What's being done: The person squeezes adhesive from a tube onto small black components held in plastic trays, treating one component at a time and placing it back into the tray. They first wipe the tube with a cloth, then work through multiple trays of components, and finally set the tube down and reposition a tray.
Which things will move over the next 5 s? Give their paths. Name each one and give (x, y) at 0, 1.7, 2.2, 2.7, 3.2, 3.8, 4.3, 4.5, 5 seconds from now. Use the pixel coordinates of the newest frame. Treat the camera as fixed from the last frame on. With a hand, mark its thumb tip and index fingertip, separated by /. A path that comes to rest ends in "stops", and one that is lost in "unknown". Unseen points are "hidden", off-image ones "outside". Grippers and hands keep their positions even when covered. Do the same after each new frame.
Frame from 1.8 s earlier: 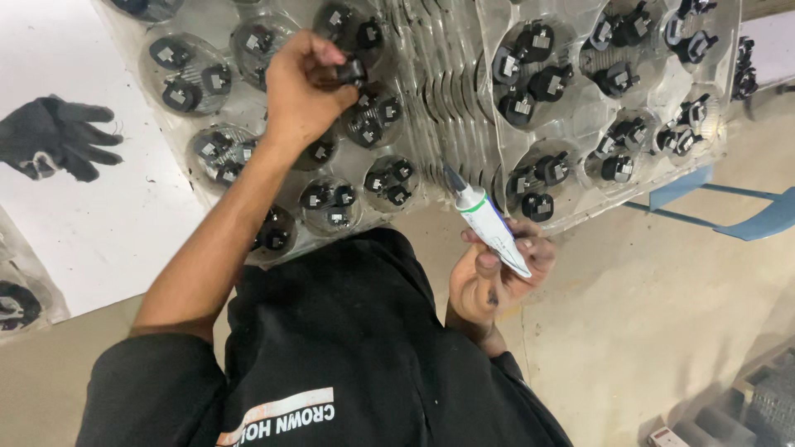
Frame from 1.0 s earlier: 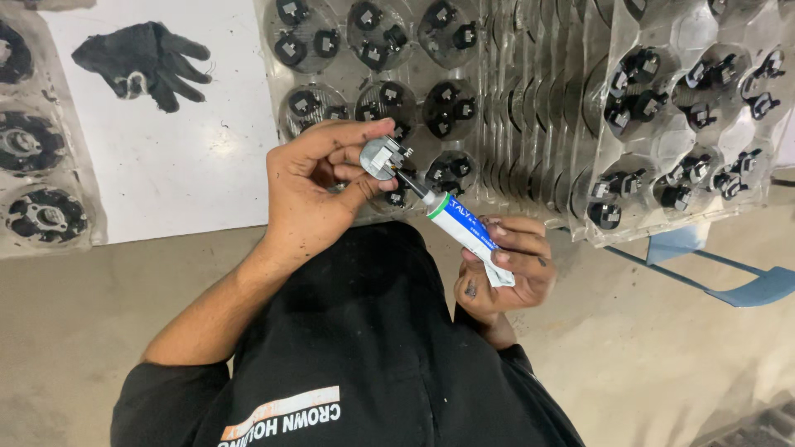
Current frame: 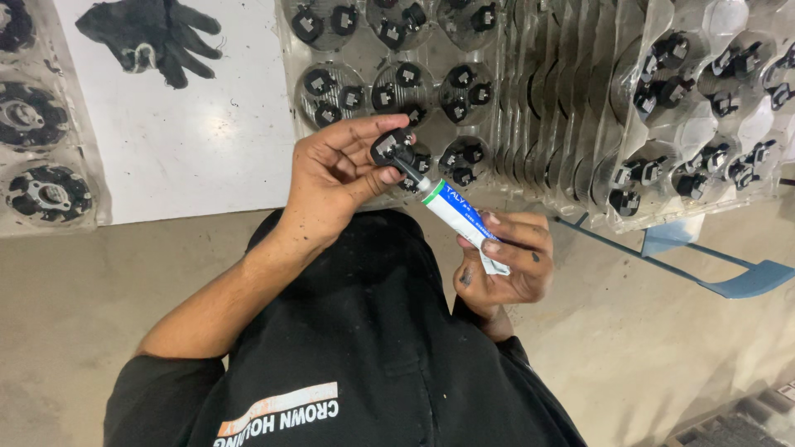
white and blue adhesive tube: (460, 217) (557, 264) (525, 257) (515, 261) (484, 206) (462, 211) (454, 218) (458, 218) (463, 216)
small round black component: (393, 149) (452, 37) (444, 25) (469, 19) stops
small round black component: hidden hidden hidden hidden outside (375, 141) (376, 149) (379, 148) (385, 146)
left hand: (399, 173)/(401, 120) (417, 57)/(400, 36) (399, 54)/(379, 32) unknown
right hand: (466, 227)/(494, 245) (562, 280)/(592, 299) (531, 277)/(562, 286) (526, 281)/(555, 290) (485, 226)/(521, 228) (464, 224)/(497, 234) (457, 237)/(487, 245) (459, 230)/(489, 245) (468, 222)/(500, 243)

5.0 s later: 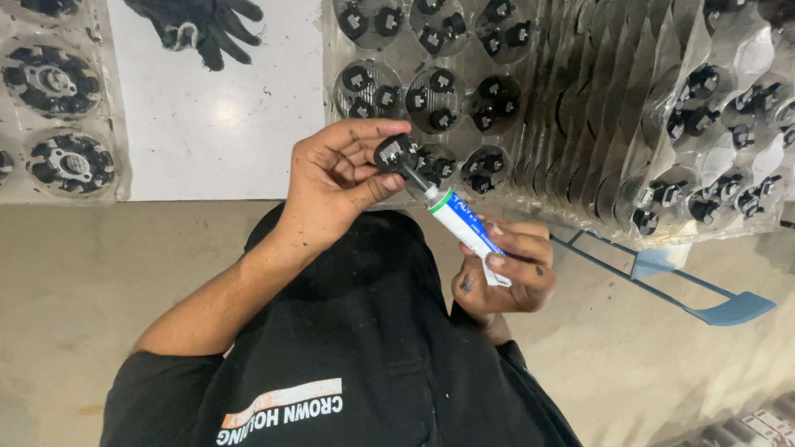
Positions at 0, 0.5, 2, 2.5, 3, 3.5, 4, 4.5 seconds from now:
white and blue adhesive tube: (465, 226) (476, 227) (464, 241) (465, 244) (504, 212) (487, 206) (471, 210) (470, 210)
small round black component: (396, 154) (410, 178) hidden hidden hidden hidden hidden hidden
small round black component: hidden hidden hidden hidden (378, 8) (410, 131) (397, 136) (398, 136)
left hand: (401, 178)/(403, 127) (402, 196)/(415, 156) unknown
right hand: (469, 232)/(499, 255) (479, 235)/(511, 257) (468, 256)/(494, 262) (470, 260)/(496, 267) (510, 233)/(536, 228) (487, 229)/(522, 238) (470, 220)/(503, 241) (469, 218)/(503, 240)

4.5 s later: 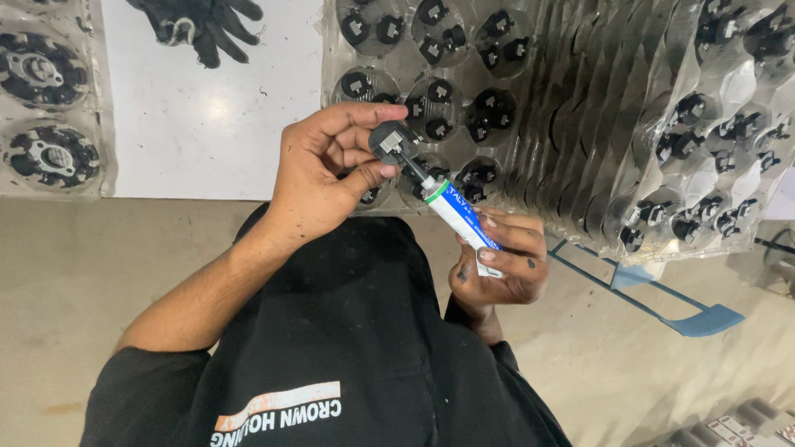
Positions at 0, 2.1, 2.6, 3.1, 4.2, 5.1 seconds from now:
white and blue adhesive tube: (460, 217) (486, 229) (466, 231) (486, 221) (461, 222) (466, 226)
right hand: (458, 225)/(491, 248) (486, 242)/(516, 257) (471, 245)/(501, 252) (494, 238)/(517, 235) (461, 240)/(492, 255) (468, 231)/(494, 263)

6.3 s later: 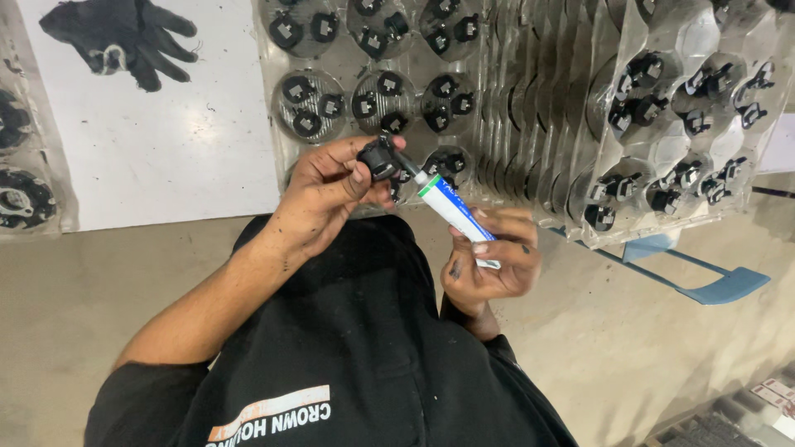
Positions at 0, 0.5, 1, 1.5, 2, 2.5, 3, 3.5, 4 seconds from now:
white and blue adhesive tube: (453, 211) (439, 224) (428, 217) (415, 216) (480, 206) (462, 222) (451, 223) (451, 225) (460, 222)
small round black component: (396, 25) (396, 25) (396, 25) (405, 62) (414, 104) (374, 152) (360, 163) (353, 158) (380, 178)
right hand: (460, 222)/(486, 248) (443, 236)/(470, 248) (430, 226)/(456, 238) (420, 229)/(448, 236) (478, 222)/(511, 225) (462, 221)/(495, 255) (446, 224)/(476, 257) (449, 235)/(475, 260) (457, 227)/(488, 257)

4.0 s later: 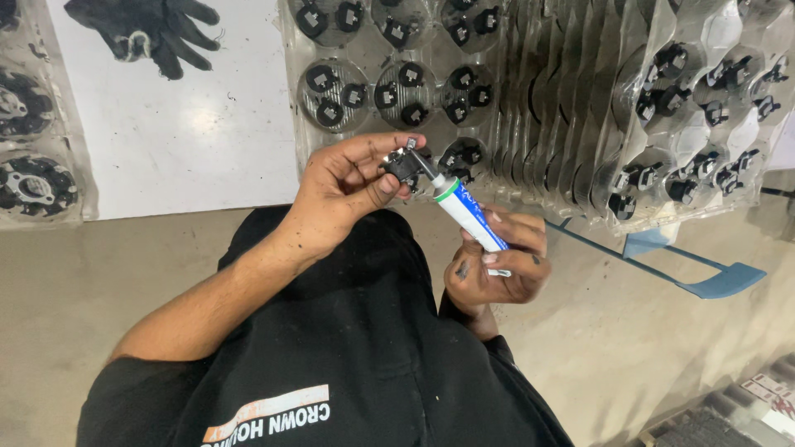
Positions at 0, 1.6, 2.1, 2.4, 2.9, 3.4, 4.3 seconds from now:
white and blue adhesive tube: (468, 216) (417, 221) (385, 228) (401, 225) (458, 186) (461, 197) (454, 202)
small round black component: (402, 166) (390, 25) (418, 14) stops
small round black component: hidden hidden hidden hidden (344, 99) (380, 131) (384, 137)
left hand: (400, 184)/(412, 139) (333, 51)/(323, 20) unknown
right hand: (465, 220)/(495, 251) (418, 228)/(447, 249) (385, 238)/(415, 247) (401, 235)/(431, 243) (457, 196)/(492, 206) (466, 210)/(492, 230) (465, 214)/(485, 240)

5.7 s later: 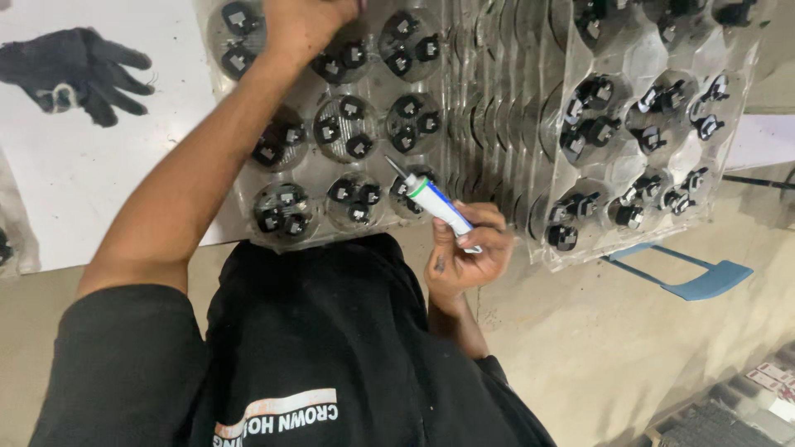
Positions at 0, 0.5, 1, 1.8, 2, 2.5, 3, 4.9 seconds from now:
white and blue adhesive tube: (440, 207) (396, 225) (410, 214) (428, 206) (422, 213) (423, 219) (418, 216) (378, 220)
small round black component: hidden hidden hidden (336, 136) (336, 142) (344, 148) (342, 152) hidden
right hand: (438, 217)/(466, 239) (396, 233)/(420, 244) (410, 223)/(434, 238) (430, 216)/(458, 241) (427, 215)/(451, 248) (428, 213)/(447, 255) (426, 216)/(447, 253) (381, 226)/(402, 240)

